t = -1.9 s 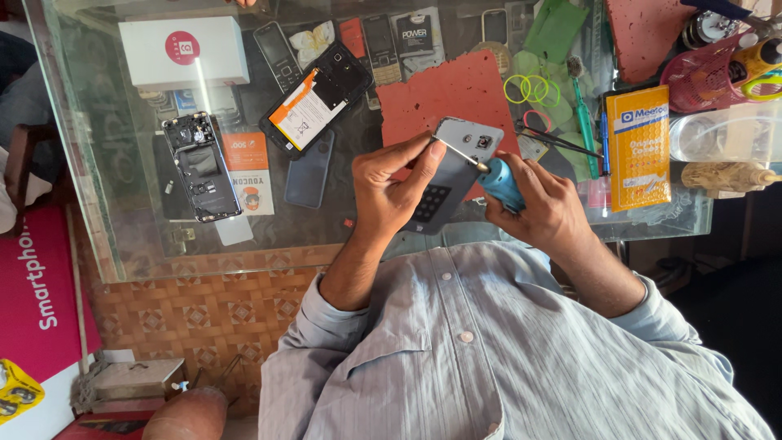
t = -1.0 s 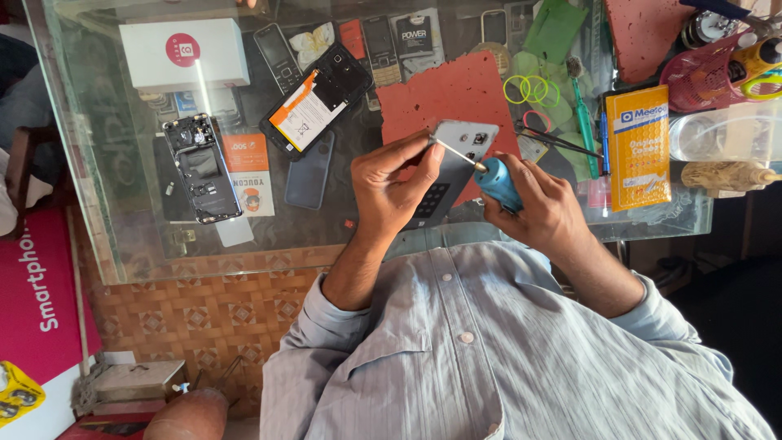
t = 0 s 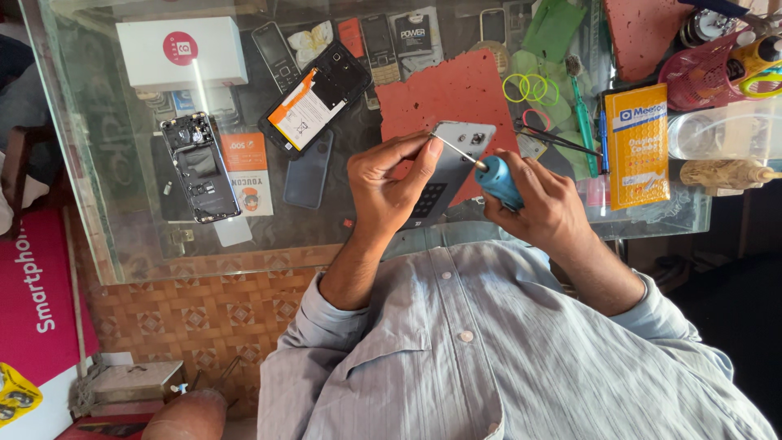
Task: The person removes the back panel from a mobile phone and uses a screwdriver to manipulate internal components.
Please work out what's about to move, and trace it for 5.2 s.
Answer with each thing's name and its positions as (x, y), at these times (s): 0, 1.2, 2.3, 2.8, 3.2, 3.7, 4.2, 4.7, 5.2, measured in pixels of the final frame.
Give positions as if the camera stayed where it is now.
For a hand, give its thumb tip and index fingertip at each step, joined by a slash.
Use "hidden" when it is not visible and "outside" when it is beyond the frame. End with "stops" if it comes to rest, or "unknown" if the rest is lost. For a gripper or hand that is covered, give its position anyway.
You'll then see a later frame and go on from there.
blue electric screwdriver tool: (500, 182) (498, 183) (495, 185) (493, 185) (492, 184) (490, 193) stops
left hand: (436, 145)/(435, 134) (435, 146)/(434, 132) (432, 145)/(429, 131) (429, 145)/(426, 145) (433, 148)/(432, 148) (428, 150)/(419, 154) stops
right hand: (488, 190)/(500, 148) (487, 192)/(499, 150) (486, 197)/(495, 154) (485, 201)/(492, 155) (483, 201)/(493, 155) (480, 205)/(488, 159) (480, 206)/(490, 162) (480, 205)/(490, 162) (474, 212)/(485, 165)

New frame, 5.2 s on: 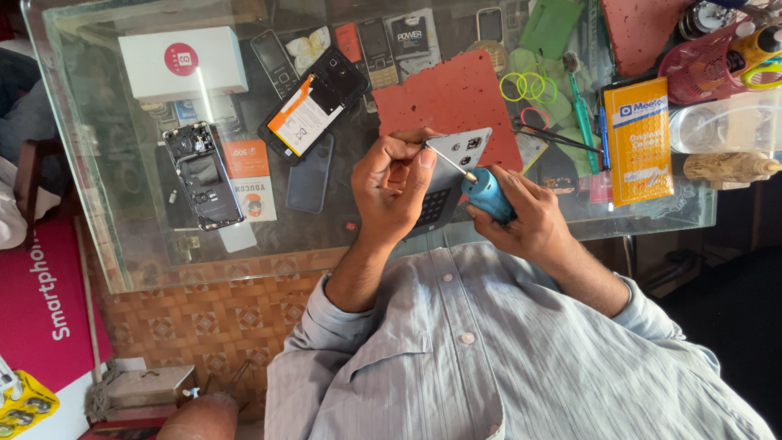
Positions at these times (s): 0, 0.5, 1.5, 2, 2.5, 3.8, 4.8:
grey-blue phone back panel: (442, 181) (447, 176) (452, 180) (450, 180) (450, 180) (463, 164) (464, 162)
left hand: (427, 154)/(419, 158) (428, 154)/(417, 132) (436, 153)/(433, 129) (432, 153)/(430, 130) (433, 156)/(431, 135) (438, 160)/(431, 160) (439, 157)/(431, 160)
right hand: (474, 213)/(484, 166) (469, 213)/(487, 154) (466, 212)/(493, 152) stops

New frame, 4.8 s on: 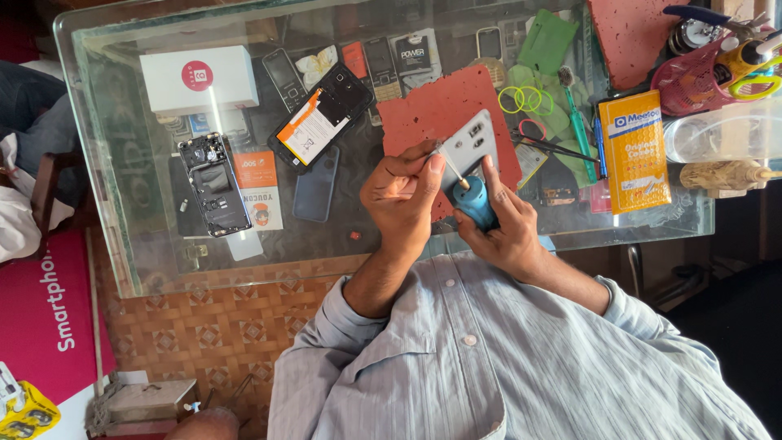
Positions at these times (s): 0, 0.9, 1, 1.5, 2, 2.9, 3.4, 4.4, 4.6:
grey-blue phone back panel: (459, 167) (456, 165) (456, 165) (441, 156) (425, 164) (439, 155) stops
blue electric screwdriver tool: (474, 203) (477, 197) (477, 197) (517, 174) (509, 181) (502, 204) stops
left hand: (435, 163)/(428, 166) (430, 161)/(418, 170) (429, 161)/(416, 170) (385, 138)/(382, 145) (432, 146)/(414, 110) (431, 178)/(426, 176) (430, 185)/(433, 177) (421, 169)/(415, 173) (418, 166)/(416, 175)
right hand: (461, 211)/(490, 157) (465, 205)/(495, 150) (466, 205)/(495, 150) (502, 186)/(525, 134) (494, 192)/(499, 146) (483, 215)/(477, 193) (482, 213)/(484, 193) (475, 207)/(475, 195) (476, 206)/(476, 194)

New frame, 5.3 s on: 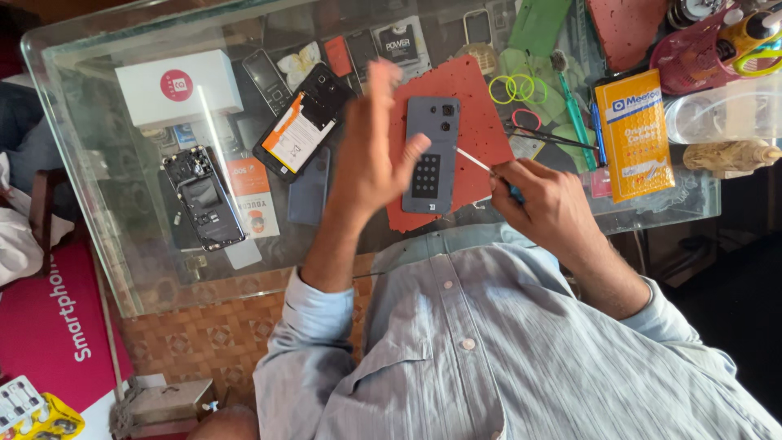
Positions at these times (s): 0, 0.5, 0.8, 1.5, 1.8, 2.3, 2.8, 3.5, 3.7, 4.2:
grey-blue phone back panel: (430, 155) (430, 155) (435, 155) (421, 175) (428, 188) (429, 189) (426, 189) (427, 182) stops
blue electric screwdriver tool: (513, 191) (525, 187) (511, 172) (495, 211) (501, 211) (502, 213) (503, 215) (494, 216) stops
left hand: (429, 133)/(401, 97) (406, 121)/(401, 135) (461, 151)/(407, 116) (441, 160)/(445, 145) (450, 172)/(453, 160) (452, 179)/(457, 162) (455, 182)/(460, 168) (454, 180)/(461, 159) stops
right hand: (493, 186)/(495, 178) (501, 188)/(505, 173) (500, 175)/(505, 141) (488, 226)/(499, 173) (492, 224)/(508, 175) (490, 224)/(512, 179) (489, 224)/(514, 180) (479, 226)/(501, 180) stops

